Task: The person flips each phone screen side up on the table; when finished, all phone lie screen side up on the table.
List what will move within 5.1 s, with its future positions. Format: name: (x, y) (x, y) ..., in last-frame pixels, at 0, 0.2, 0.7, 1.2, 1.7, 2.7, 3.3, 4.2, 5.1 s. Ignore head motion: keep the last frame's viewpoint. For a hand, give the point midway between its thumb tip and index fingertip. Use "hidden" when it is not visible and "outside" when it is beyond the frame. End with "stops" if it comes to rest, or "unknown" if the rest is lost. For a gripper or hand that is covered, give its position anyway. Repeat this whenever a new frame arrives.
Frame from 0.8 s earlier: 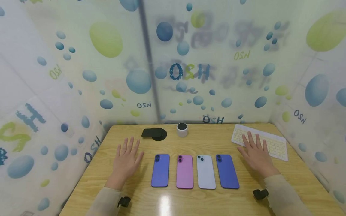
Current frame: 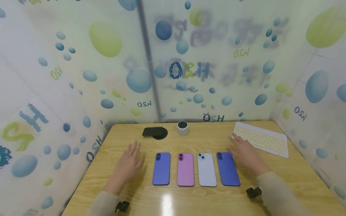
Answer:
blue smartphone: (162, 169) (162, 169) (162, 169) (162, 169) (162, 169) (162, 168) (162, 168) (159, 166) (155, 164)
left hand: (138, 151) (140, 155) (147, 168) (151, 174) (152, 176) (154, 176) (153, 175) (152, 176) (149, 171)
right hand: (225, 143) (213, 145) (186, 153) (171, 159) (166, 160) (165, 161) (165, 158) (161, 155) (154, 152)

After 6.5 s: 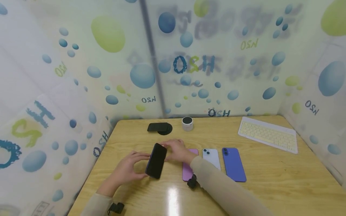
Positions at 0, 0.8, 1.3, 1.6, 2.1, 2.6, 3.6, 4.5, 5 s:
left hand: (146, 166) (146, 170) (147, 171) (147, 171) (157, 167) (169, 168) (181, 171) stops
right hand: (159, 152) (161, 155) (161, 155) (161, 154) (175, 153) (191, 155) (193, 155) (193, 155) (191, 152)

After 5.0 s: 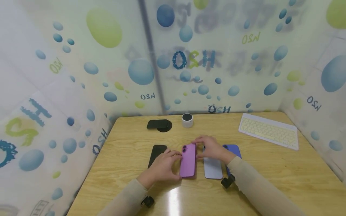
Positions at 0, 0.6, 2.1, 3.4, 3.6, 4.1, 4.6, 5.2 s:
pink smartphone: (188, 160) (188, 159) (183, 159) (180, 159) (180, 160) (180, 161) (179, 158) (179, 158)
left hand: (180, 167) (182, 167) (178, 162) (171, 163) (171, 165) (171, 167) (173, 166) (191, 165)
right hand: (191, 149) (188, 148) (180, 147) (183, 152) (183, 153) (183, 153) (193, 151) (212, 153)

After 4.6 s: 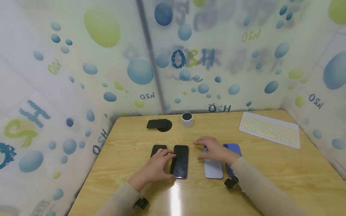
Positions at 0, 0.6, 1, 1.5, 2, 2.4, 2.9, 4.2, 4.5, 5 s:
pale blue-white smartphone: (213, 162) (213, 162) (213, 162) (213, 162) (213, 162) (213, 161) (212, 160) (206, 157) (205, 156) (203, 156)
left hand: (173, 166) (191, 165) (199, 165) (202, 165) (204, 165) (204, 165) (203, 165) (204, 161) (203, 161) (200, 159)
right hand: (193, 151) (212, 153) (215, 153) (215, 154) (215, 153) (215, 153) (214, 151) (205, 147) (204, 147) (201, 147)

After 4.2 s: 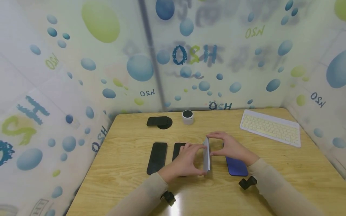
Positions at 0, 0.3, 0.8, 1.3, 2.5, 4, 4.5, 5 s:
pale blue-white smartphone: (207, 155) (206, 155) (204, 155) (202, 156) (202, 160) stops
left hand: (204, 160) (204, 159) (201, 158) (197, 157) (193, 163) (219, 162) (224, 162) (227, 163)
right hand: (206, 145) (205, 145) (202, 145) (202, 148) (204, 151) (235, 150) stops

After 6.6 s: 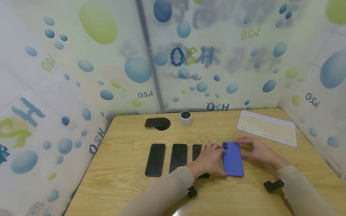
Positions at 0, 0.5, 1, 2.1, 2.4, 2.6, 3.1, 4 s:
blue smartphone: (233, 159) (231, 157) (227, 154) (224, 154) (222, 154) (221, 154) (221, 155) (224, 159)
left hand: (225, 164) (225, 163) (225, 161) (222, 157) (220, 156) (219, 156) (216, 156) (215, 163)
right hand: (234, 149) (232, 147) (227, 144) (222, 143) (221, 144) (221, 147) (221, 148) (225, 151)

